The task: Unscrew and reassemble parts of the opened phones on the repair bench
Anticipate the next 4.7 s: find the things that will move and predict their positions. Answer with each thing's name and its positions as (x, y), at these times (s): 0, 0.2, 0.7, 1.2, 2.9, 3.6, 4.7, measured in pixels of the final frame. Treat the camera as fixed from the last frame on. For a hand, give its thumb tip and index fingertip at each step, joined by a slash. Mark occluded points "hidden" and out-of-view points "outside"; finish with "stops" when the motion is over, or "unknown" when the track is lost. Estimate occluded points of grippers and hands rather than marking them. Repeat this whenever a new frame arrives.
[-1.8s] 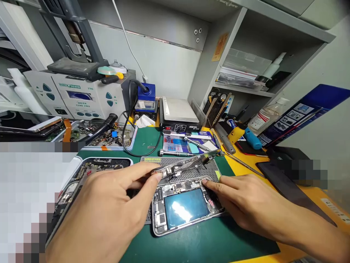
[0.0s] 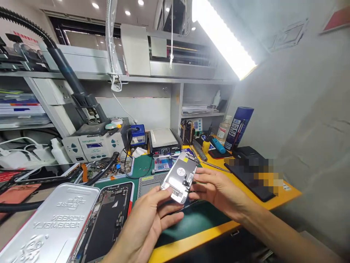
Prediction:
detached phone screen with metal back and round white sticker: (181, 177) (192, 181) (217, 185) (203, 188) (200, 188) stops
opened silver phone body with blue battery: (174, 203) (174, 203) (180, 199) (164, 200) outside outside outside
left hand: (173, 188)/(173, 186) (188, 195)/(187, 194) (171, 212)/(172, 185) (157, 210)/(161, 177) unknown
right hand: (192, 176)/(192, 172) (198, 178)/(198, 177) (216, 172)/(217, 174) (201, 173)/(201, 175) (168, 253)/(163, 218) outside/(160, 219) outside/(159, 223)

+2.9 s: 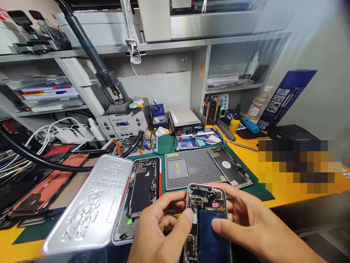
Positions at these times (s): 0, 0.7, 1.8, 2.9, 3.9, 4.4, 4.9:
opened silver phone body with blue battery: (208, 235) (206, 245) (211, 251) (212, 254) (218, 246) (215, 251) (219, 255)
right hand: (210, 221)/(197, 190) (206, 241)/(193, 191) (210, 244)/(193, 195) (211, 246)/(193, 197) (204, 240)/(189, 196) (197, 243)/(182, 215) (192, 256)/(192, 242)

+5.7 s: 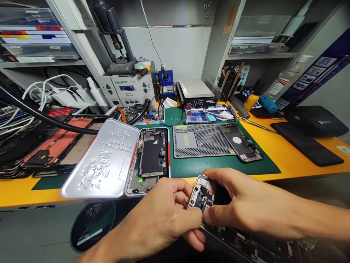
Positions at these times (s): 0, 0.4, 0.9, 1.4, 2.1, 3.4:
opened silver phone body with blue battery: (232, 226) (233, 227) (243, 230) (245, 237) (251, 245) (247, 250)
left hand: (202, 220)/(209, 216) (204, 220)/(207, 218) (214, 215)/(217, 221) (204, 223)/(215, 225) (195, 230)/(209, 244) (196, 237)/(208, 241)
right hand: (208, 215)/(204, 204) (210, 217)/(199, 198) (212, 213)/(202, 193) (209, 222)/(205, 205) (209, 229)/(202, 213) (203, 228)/(201, 207)

